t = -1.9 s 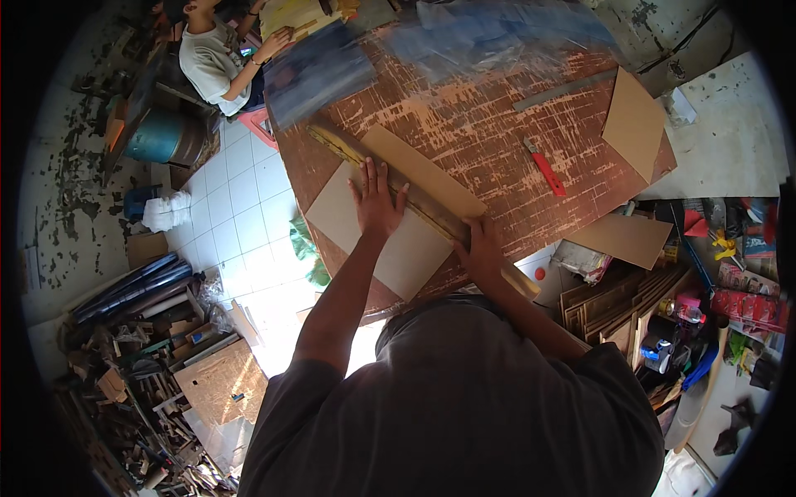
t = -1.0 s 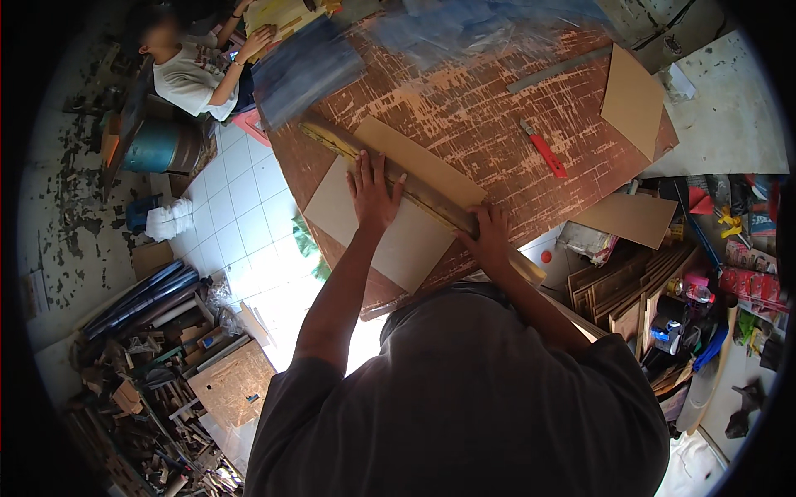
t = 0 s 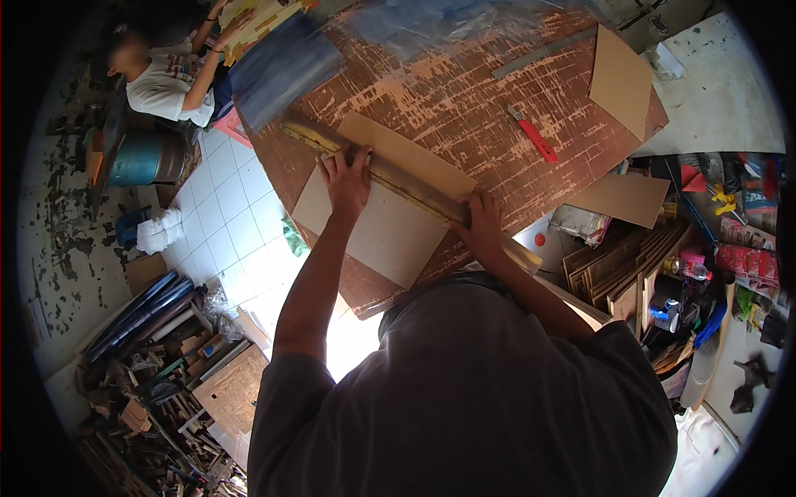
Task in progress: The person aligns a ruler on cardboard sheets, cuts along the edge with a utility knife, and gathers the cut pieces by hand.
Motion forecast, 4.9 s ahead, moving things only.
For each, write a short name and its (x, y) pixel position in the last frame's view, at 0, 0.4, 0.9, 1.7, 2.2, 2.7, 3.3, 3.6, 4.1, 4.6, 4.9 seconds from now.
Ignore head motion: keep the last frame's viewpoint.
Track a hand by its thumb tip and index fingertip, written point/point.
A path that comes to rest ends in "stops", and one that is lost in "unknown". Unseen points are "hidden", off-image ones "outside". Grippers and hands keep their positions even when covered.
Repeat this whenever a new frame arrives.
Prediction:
red utility knife: (535, 137) (535, 137) (525, 126) (460, 161) (359, 131) (362, 140) (478, 210) (494, 203) (355, 131) (352, 138) (382, 154)
left hand: (367, 161)/(369, 145) (404, 189)/(358, 148) (402, 187)/(350, 159) (418, 196)/(358, 158) stops
right hand: (450, 226)/(463, 201) (449, 225)/(463, 200) (514, 152)/(525, 134) (431, 132)/(433, 141) (348, 132)/(365, 130) (353, 139)/(369, 138) (473, 215)/(485, 210) (487, 211)/(499, 204) (347, 134)/(366, 132) (345, 138)/(363, 141) (376, 155)/(386, 152)

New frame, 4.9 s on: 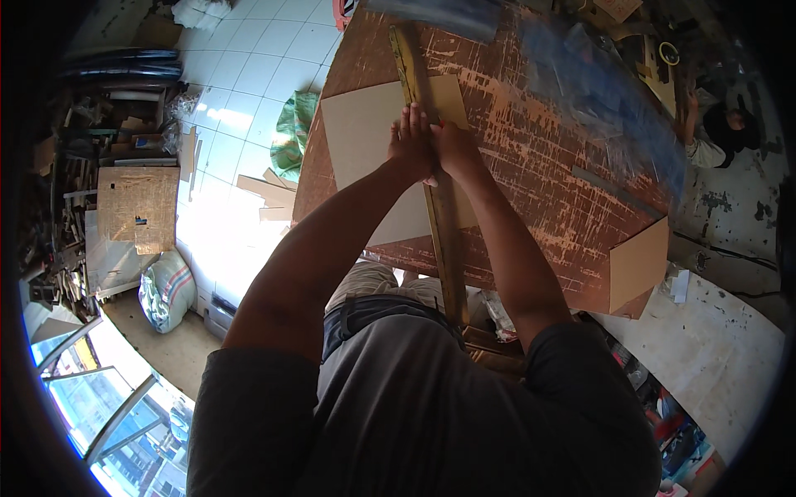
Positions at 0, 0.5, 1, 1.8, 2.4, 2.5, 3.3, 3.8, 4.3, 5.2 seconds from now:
red utility knife: (440, 128) (469, 273) (448, 95) (457, 195) (474, 168) (462, 127) (441, 112) (467, 262) (470, 121) (444, 119)
right hand: (435, 124)/(442, 129) (466, 270)/(474, 273) (440, 94)/(451, 103) (450, 199)/(460, 204) (469, 171)/(476, 177) (455, 126)/(463, 134) (434, 109)/(442, 116) (460, 263)/(470, 265) (463, 123)/(473, 130) (436, 118)/(443, 125)

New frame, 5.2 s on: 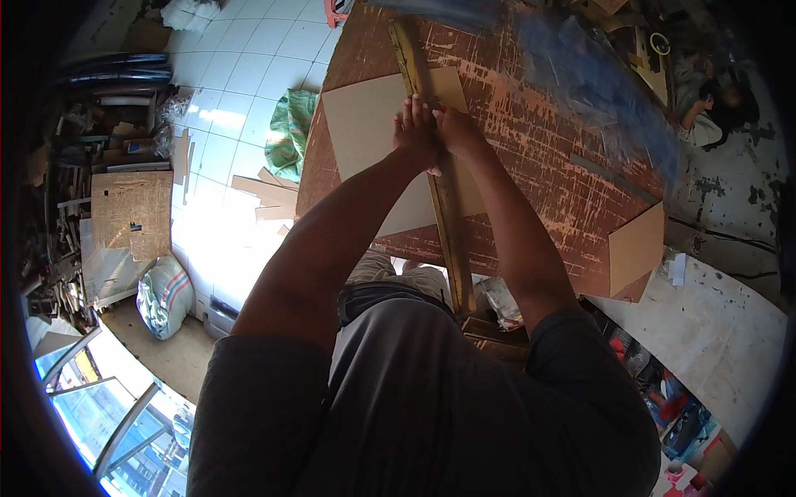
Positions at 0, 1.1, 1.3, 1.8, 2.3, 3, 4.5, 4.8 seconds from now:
red utility knife: (443, 111) (470, 106) (443, 78) (437, 85) (473, 228) (492, 173) (553, 191) (470, 127)
narrow brown cardboard strip: (468, 186) (468, 186) (468, 186) (468, 186) (468, 186) (468, 186) (531, 157) (533, 164)
right hand: (435, 109)/(441, 117) (466, 115)/(473, 120) (437, 81)/(447, 91) (429, 93)/(439, 100) (468, 233)/(475, 236) (486, 176)/(494, 177) (549, 189)/(554, 187) (470, 131)/(474, 127)

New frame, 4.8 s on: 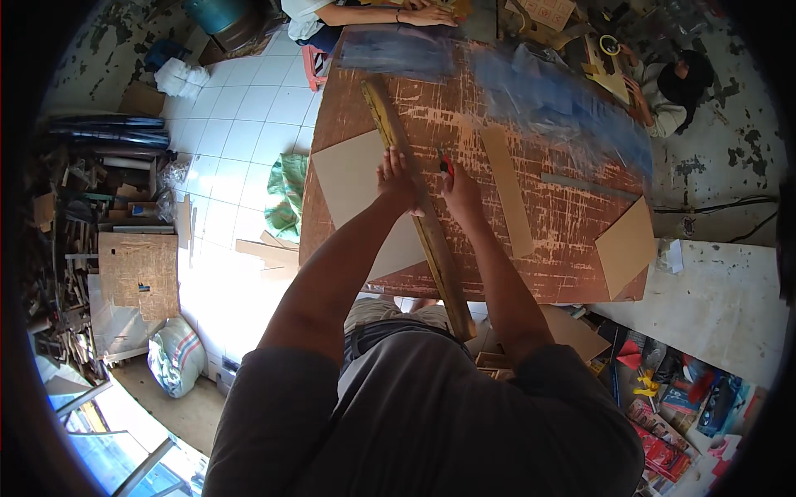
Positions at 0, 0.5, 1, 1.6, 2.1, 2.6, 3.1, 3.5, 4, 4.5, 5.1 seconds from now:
long yellow-brown ruler: (423, 209) (423, 209) (423, 209) (423, 209) (423, 209) (423, 209) (425, 211) (419, 204) (430, 190) (457, 189) (467, 194)
red utility knife: (448, 169) (420, 145) (459, 244) (536, 226) (556, 214) (557, 219) (558, 227) stops
right hand: (449, 173)/(453, 169) (422, 153)/(427, 149) (461, 255)/(466, 249) (528, 228)/(532, 228) (548, 221)/(563, 218) (553, 223)/(568, 223) (460, 289)/(474, 278) (441, 302)/(461, 279) (462, 294)/(484, 269) (497, 284)/(515, 259) (499, 240)/(507, 227)

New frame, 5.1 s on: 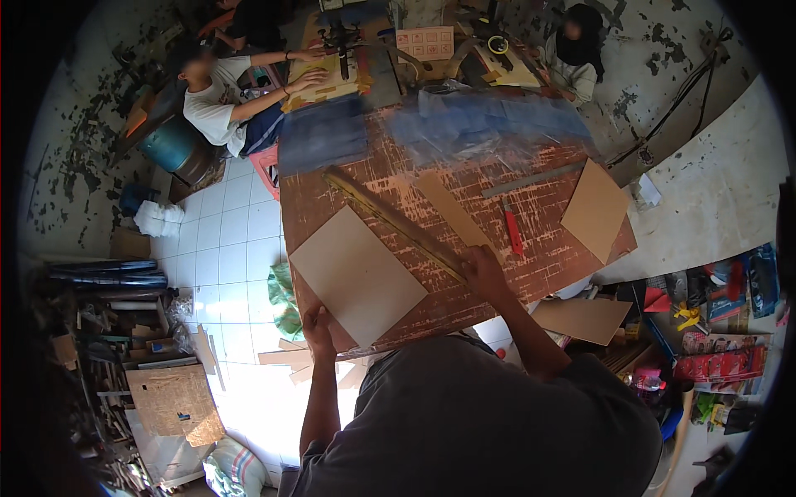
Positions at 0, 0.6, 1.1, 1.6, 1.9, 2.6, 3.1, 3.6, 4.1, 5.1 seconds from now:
grey cardboard sheet: (356, 276) (354, 276) (353, 276) (354, 275) (356, 276) (361, 283) (361, 280) (359, 281) (340, 300) (343, 296)
brown cardboard sheet: hidden hidden hidden hidden hidden (316, 234) (316, 234) (316, 234) (316, 234) (382, 248)
left hand: (323, 310)/(320, 304) (326, 312)/(321, 307) (323, 314)/(322, 308) (321, 315)/(319, 306) (322, 312)/(321, 305) (326, 314)/(323, 311) (331, 316)/(323, 310) (323, 316)/(318, 309) (311, 323)/(315, 319) (311, 316)/(318, 314)
right hand: (465, 265)/(468, 251) (398, 274)/(400, 260) (398, 276)/(400, 259) (397, 272)/(402, 259) (397, 273)/(404, 261) (396, 272)/(401, 262) (393, 276)/(397, 264) (392, 270)/(395, 257) (399, 265)/(398, 257) (411, 251)/(413, 247)

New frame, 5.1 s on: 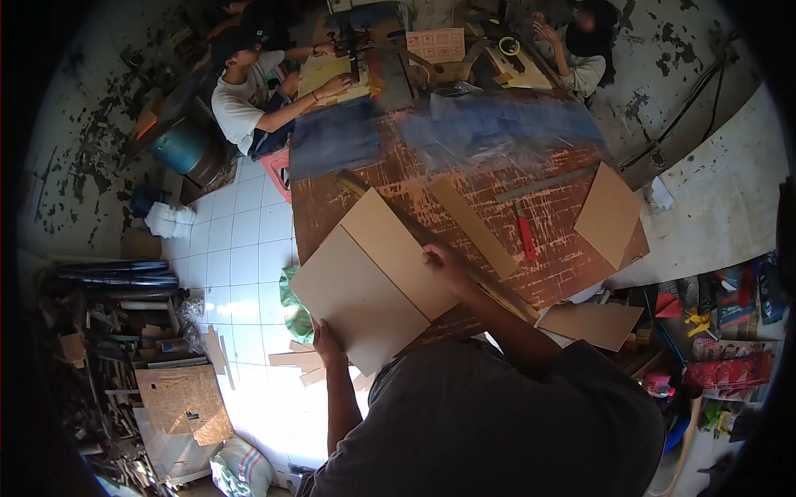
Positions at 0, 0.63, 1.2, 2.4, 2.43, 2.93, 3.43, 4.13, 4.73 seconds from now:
grey cardboard sheet: (356, 299) (359, 302) (357, 300) (354, 305) (355, 305) (362, 282) stops
brown cardboard sheet: (397, 252) (582, 204) (608, 215) (595, 217) (595, 217) (604, 218) (610, 221) (621, 218) (641, 204)
brown cardboard sheet: (608, 215) (608, 215) (608, 215) (608, 215) (608, 215) (608, 215) (629, 182) (627, 216) (646, 201)
left hand: (323, 318)/(330, 316) (321, 317)/(330, 321) (319, 320)/(325, 321) (318, 324)/(321, 318) (318, 326)/(322, 321) (323, 305)/(319, 298) (331, 311)/(324, 304) (330, 306)/(326, 300) (334, 302)/(330, 296)
right hand: (426, 255)/(427, 252) (609, 226)/(605, 228) (606, 231)/(617, 222) (482, 258)/(484, 244) (495, 251)/(498, 237) (612, 246)/(631, 255) (611, 245)/(634, 252) (640, 232)/(639, 233) (665, 221)/(669, 217)

